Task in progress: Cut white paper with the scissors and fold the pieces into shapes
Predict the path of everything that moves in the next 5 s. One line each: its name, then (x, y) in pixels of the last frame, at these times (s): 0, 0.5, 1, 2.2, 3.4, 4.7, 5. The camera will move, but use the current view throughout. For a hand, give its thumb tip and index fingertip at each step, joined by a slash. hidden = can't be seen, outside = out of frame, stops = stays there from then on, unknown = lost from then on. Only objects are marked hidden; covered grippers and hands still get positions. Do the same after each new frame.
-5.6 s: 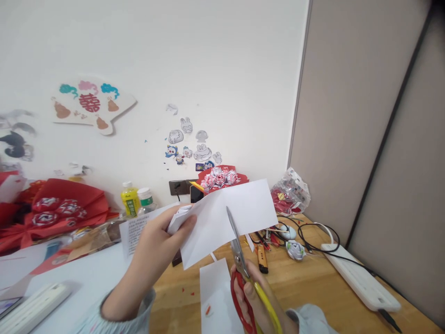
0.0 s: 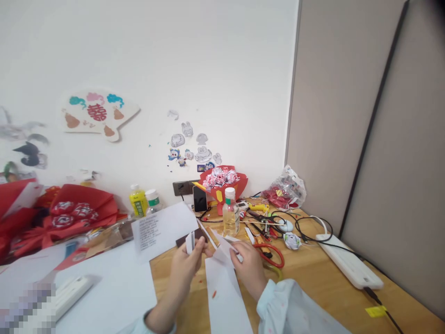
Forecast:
small bunch of folded white paper: (191, 243) (203, 254) (212, 261) (207, 257) (210, 260) (197, 254) (204, 254)
white paper sheet: (225, 248) (217, 249) (228, 267) (229, 274) (224, 255) (226, 263) (228, 276)
left hand: (207, 233)/(209, 250) (221, 253)/(214, 261) (227, 259)/(225, 264) (220, 254)/(215, 265) (222, 259)/(220, 267) (213, 259)/(211, 258) (214, 257)/(220, 265)
right hand: (233, 249)/(228, 250) (223, 258)/(221, 255) (227, 254)/(228, 255) (225, 260)/(224, 266) (228, 252)/(227, 265) (235, 254)/(230, 251) (237, 263)/(232, 266)

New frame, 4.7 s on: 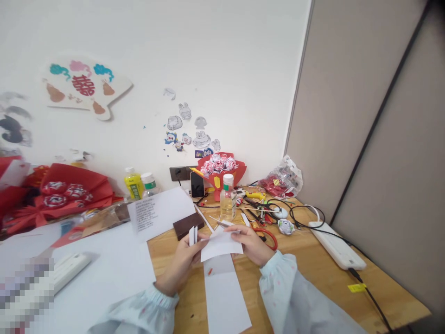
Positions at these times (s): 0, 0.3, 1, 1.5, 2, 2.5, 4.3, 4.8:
small bunch of folded white paper: (193, 236) (201, 236) (207, 245) (208, 247) (214, 251) (208, 247) (202, 240) hidden
white paper sheet: (221, 245) (223, 256) (219, 254) (220, 257) (220, 267) (225, 258) (210, 237) (214, 234)
left hand: (209, 241)/(207, 239) (210, 239)/(216, 246) (220, 251)/(221, 252) (221, 252)/(222, 253) (225, 255)/(223, 264) (221, 252)/(220, 255) (216, 240)/(212, 243) unknown
right hand: (230, 237)/(225, 233) (232, 245)/(227, 247) (228, 246)/(225, 238) (227, 245)/(221, 236) (222, 255)/(222, 253) (228, 244)/(225, 247) (216, 248)/(222, 252) (224, 243)/(231, 249)

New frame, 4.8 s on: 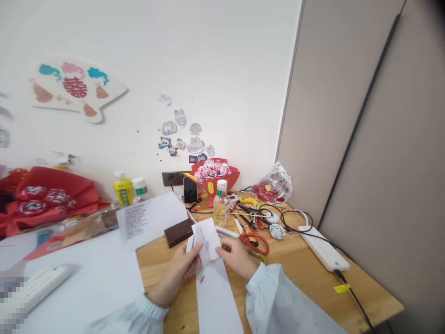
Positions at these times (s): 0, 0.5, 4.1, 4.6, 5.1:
white paper sheet: (207, 240) (206, 236) (213, 200) stops
right hand: (217, 249)/(224, 255) (222, 240)/(227, 247) unknown

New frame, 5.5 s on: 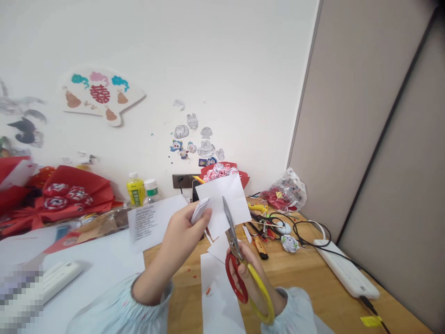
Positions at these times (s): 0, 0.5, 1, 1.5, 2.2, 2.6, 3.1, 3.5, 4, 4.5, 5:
scissors with red and yellow handles: (236, 250) (236, 251) (236, 252) (237, 252) (237, 251) (238, 249) (241, 248) (244, 245) (241, 255) (260, 247) (255, 247)
small bunch of folded white paper: (200, 210) (200, 209) (195, 206) (197, 207) (202, 210) (206, 211) (211, 215) (211, 216) (190, 221) (187, 249) (205, 261)
white paper sheet: (222, 205) (222, 206) (221, 205) (222, 208) (223, 213) (223, 218) (225, 223) (225, 225) (203, 230) (198, 262) (199, 254)
left hand: (209, 210)/(201, 226) (211, 211)/(201, 225) (208, 206)/(201, 221) (210, 208)/(200, 222) (216, 212)/(207, 225) (220, 214)/(212, 226) (225, 216)/(216, 229) (225, 218)/(218, 230) (204, 224)/(191, 236) (196, 248)/(194, 253) (201, 265)/(205, 267)
right hand: (240, 264)/(229, 257) (238, 265)/(230, 260) (240, 264)/(229, 258) (241, 265)/(230, 259) (242, 263)/(231, 256) (241, 260)/(231, 256) (241, 254)/(231, 247) (245, 246)/(235, 245) (250, 260)/(241, 253) (267, 252)/(257, 241) (226, 265)/(223, 253)

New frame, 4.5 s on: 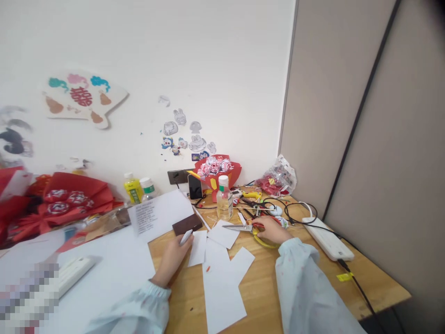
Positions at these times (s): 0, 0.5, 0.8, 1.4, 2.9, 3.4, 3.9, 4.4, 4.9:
small bunch of folded white paper: (186, 238) (203, 246) (213, 254) (213, 257) hidden hidden (193, 243) (189, 242) (201, 252)
small white paper piece: (241, 264) (241, 264) (241, 264) (241, 264) (241, 264) (241, 264) (241, 264) (232, 272) (216, 243)
left hand: (194, 236)/(193, 240) (200, 250)/(204, 251) (206, 259)/(213, 252) (205, 260)/(211, 251) unknown
right hand: (260, 234)/(250, 225) (222, 247)/(219, 237) (213, 260)/(214, 262) (210, 260)/(215, 264) (204, 203)/(197, 194) (198, 204)/(193, 195) (219, 231)/(211, 230) (232, 276)/(230, 267) (217, 234)/(221, 242)

